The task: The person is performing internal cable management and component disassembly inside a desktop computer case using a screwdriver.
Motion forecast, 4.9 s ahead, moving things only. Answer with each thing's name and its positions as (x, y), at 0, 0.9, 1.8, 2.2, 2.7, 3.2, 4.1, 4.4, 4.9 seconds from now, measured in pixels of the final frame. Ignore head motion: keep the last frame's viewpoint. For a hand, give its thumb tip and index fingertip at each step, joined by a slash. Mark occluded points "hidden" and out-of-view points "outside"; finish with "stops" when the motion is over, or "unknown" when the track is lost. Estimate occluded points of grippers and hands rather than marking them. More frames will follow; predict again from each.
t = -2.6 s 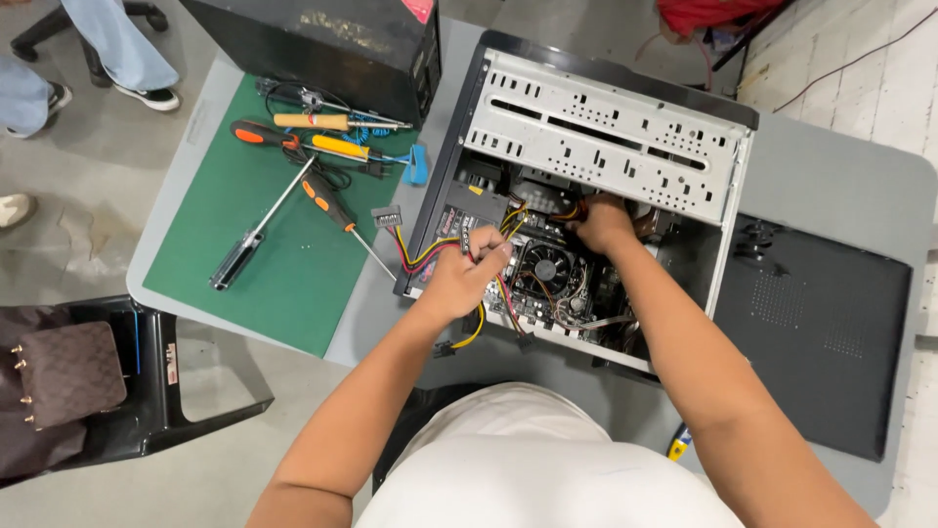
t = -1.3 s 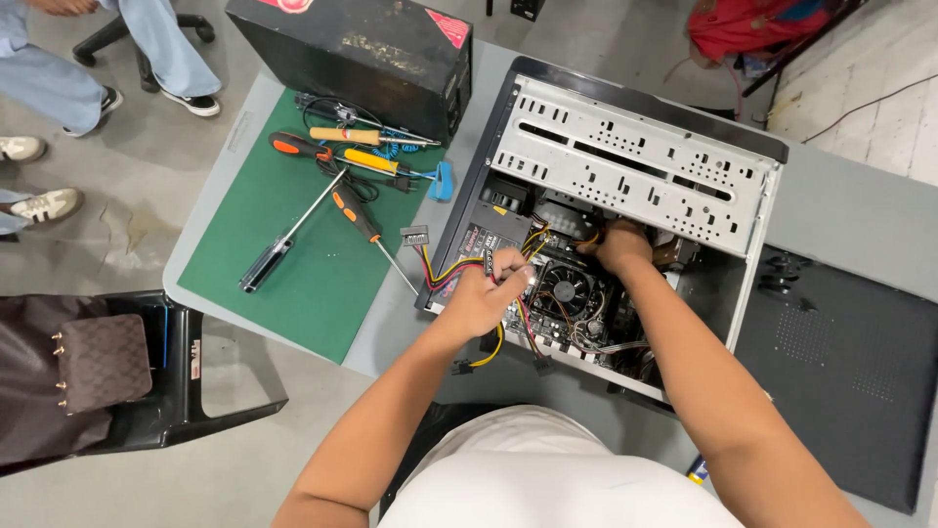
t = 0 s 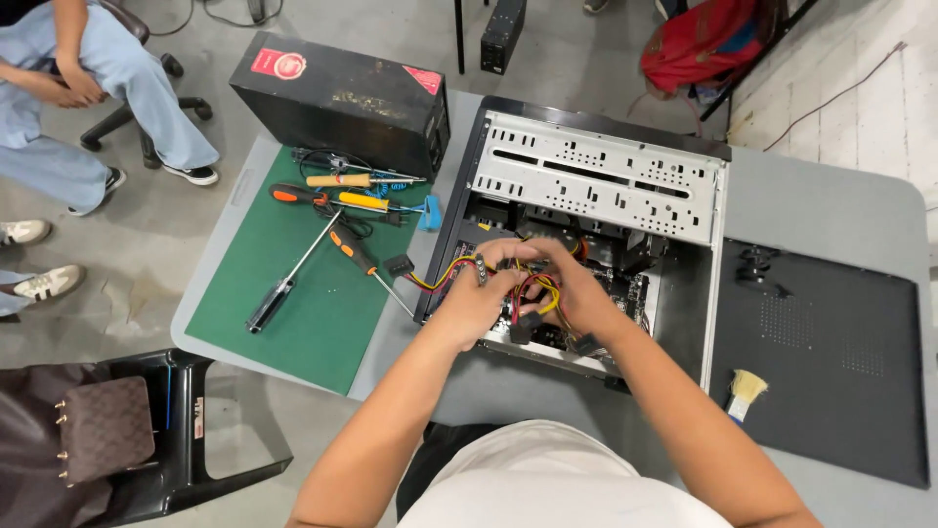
multicolored power supply cable bundle: (506, 273) (524, 246) (559, 290) (548, 278) (524, 278) (608, 203) (556, 230) (532, 222) (539, 225)
yellow and black CPU power cable: hidden hidden hidden hidden (617, 295) (605, 329) (609, 322) (612, 320) (604, 311)
left hand: (517, 270)/(535, 252) (501, 240)/(520, 228) (574, 323)/(562, 295) (572, 286)/(564, 257) (538, 274)/(543, 277) (643, 206)/(632, 186) (594, 254)/(597, 246) (588, 234)/(582, 241) (604, 221)/(590, 225)
right hand: (533, 303)/(536, 253) (601, 288)/(589, 287) (592, 306)/(593, 295) (565, 328)/(581, 331) (646, 325)/(649, 341) (631, 345)/(637, 371) (637, 346)/(642, 372) (635, 346)/(641, 370) (628, 350)/(636, 369)

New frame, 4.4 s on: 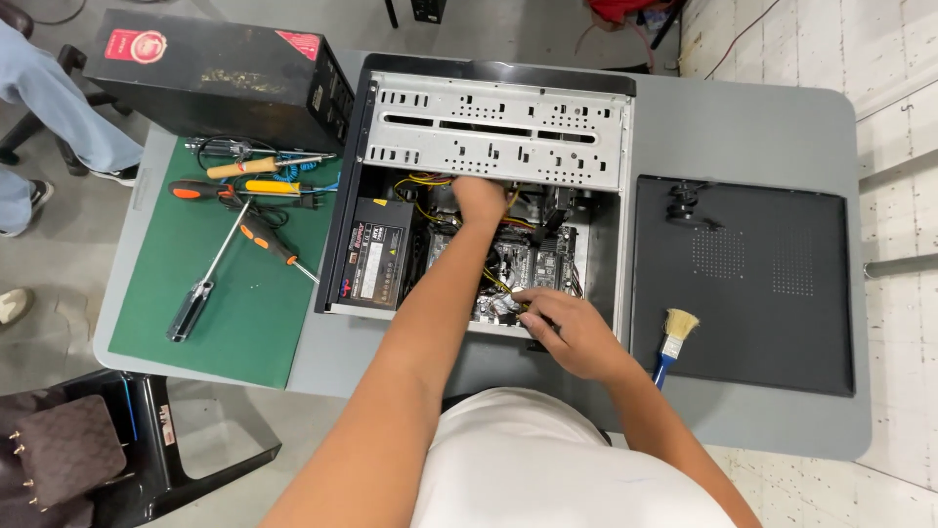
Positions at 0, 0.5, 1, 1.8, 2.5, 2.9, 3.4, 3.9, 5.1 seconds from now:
yellow and black CPU power cable: (501, 286) (495, 277) (492, 281) (492, 291) (491, 285) (491, 280) (495, 281) (499, 288) (476, 234)
left hand: (506, 192)/(501, 201) (519, 177)/(507, 182) (503, 229)/(496, 195) (508, 242)/(515, 228) (464, 235)/(468, 231) (491, 214)/(501, 204) (486, 193)/(485, 190) (516, 175)/(514, 172) (342, 256)/(341, 230)
right hand: (523, 310)/(536, 333) (519, 315)/(533, 332) (517, 320)/(531, 335) (513, 322)/(528, 337) (518, 322)/(532, 335) (517, 323)/(531, 335) (519, 318)/(530, 332) (517, 317)/(529, 333) (461, 272)/(464, 280)

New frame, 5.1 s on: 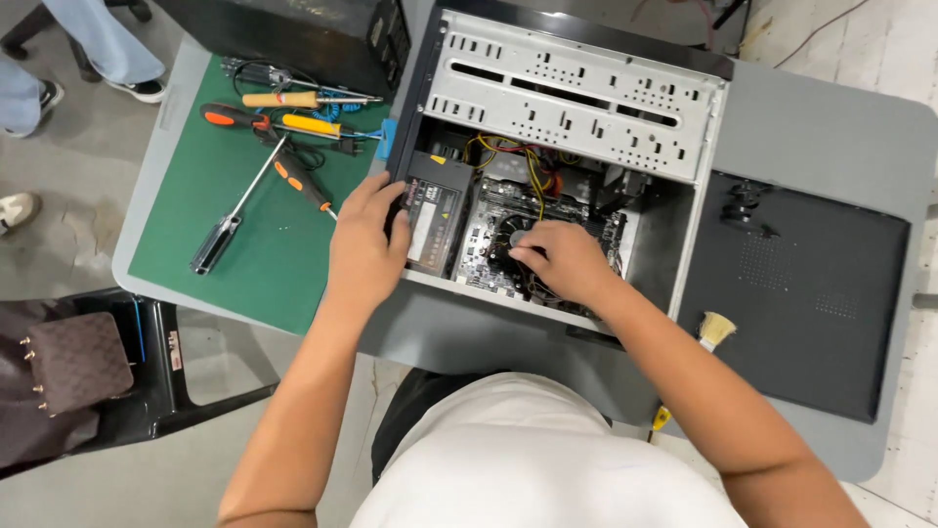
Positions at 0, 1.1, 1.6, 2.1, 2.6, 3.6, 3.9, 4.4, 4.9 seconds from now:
yellow and black CPU power cable: (539, 208) (519, 193) (519, 196) (517, 198) (518, 191) stops
left hand: (401, 214)/(403, 185) (374, 214)/(373, 192) (373, 212)/(372, 193) (369, 211)/(371, 191) (377, 217)/(373, 196) (371, 216)/(370, 194) stops
right hand: (517, 247)/(518, 255) (470, 262)/(479, 252) (472, 272)/(481, 263) (472, 276)/(479, 267) (474, 274)/(470, 260) (467, 282)/(459, 249) (465, 284)/(461, 253) stops

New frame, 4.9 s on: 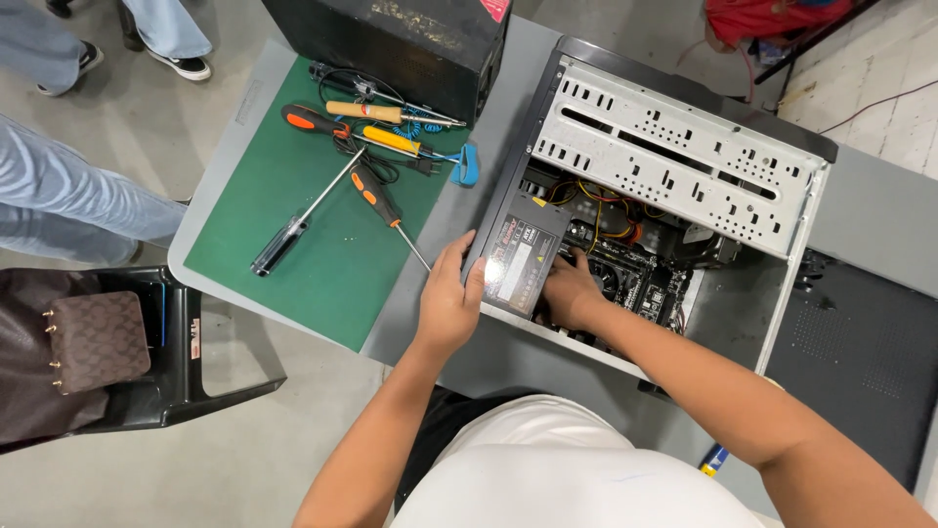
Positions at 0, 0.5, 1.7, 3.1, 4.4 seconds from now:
yellow and black CPU power cable: (595, 235) (595, 235) (595, 233) (595, 230) (592, 254)
right hand: (533, 325)/(535, 291) (534, 324)/(536, 291) (533, 323)/(541, 296) (540, 321)/(545, 301) (667, 330)/(666, 323)

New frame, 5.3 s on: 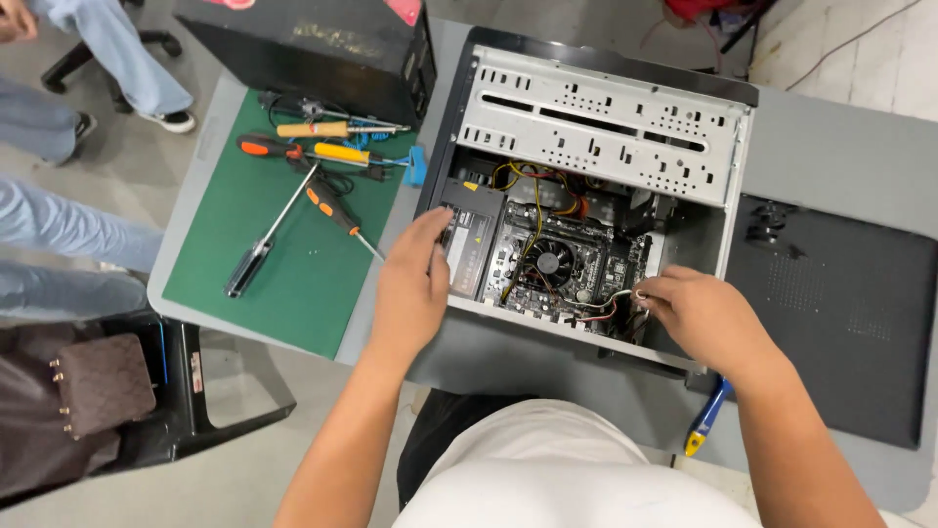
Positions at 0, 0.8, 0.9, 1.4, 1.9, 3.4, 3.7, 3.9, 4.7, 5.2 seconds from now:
thin front-panel wires with black connectors: (621, 298) (617, 301) (603, 294) (512, 255) (502, 272) stops
left hand: (437, 251)/(448, 217) (542, 298)/(546, 313) (556, 286)/(557, 291) (500, 264)/(513, 248) (486, 259)/(490, 247) (482, 270)/(491, 254) (480, 276)/(491, 258) (483, 271)/(492, 255) (485, 266)/(490, 255) (490, 266)/(490, 262)
right hand: (648, 306)/(644, 305) (699, 316)/(706, 317) (649, 313)/(656, 303) (514, 259)/(520, 240) (498, 282)/(493, 270) (497, 273)/(498, 265) stops

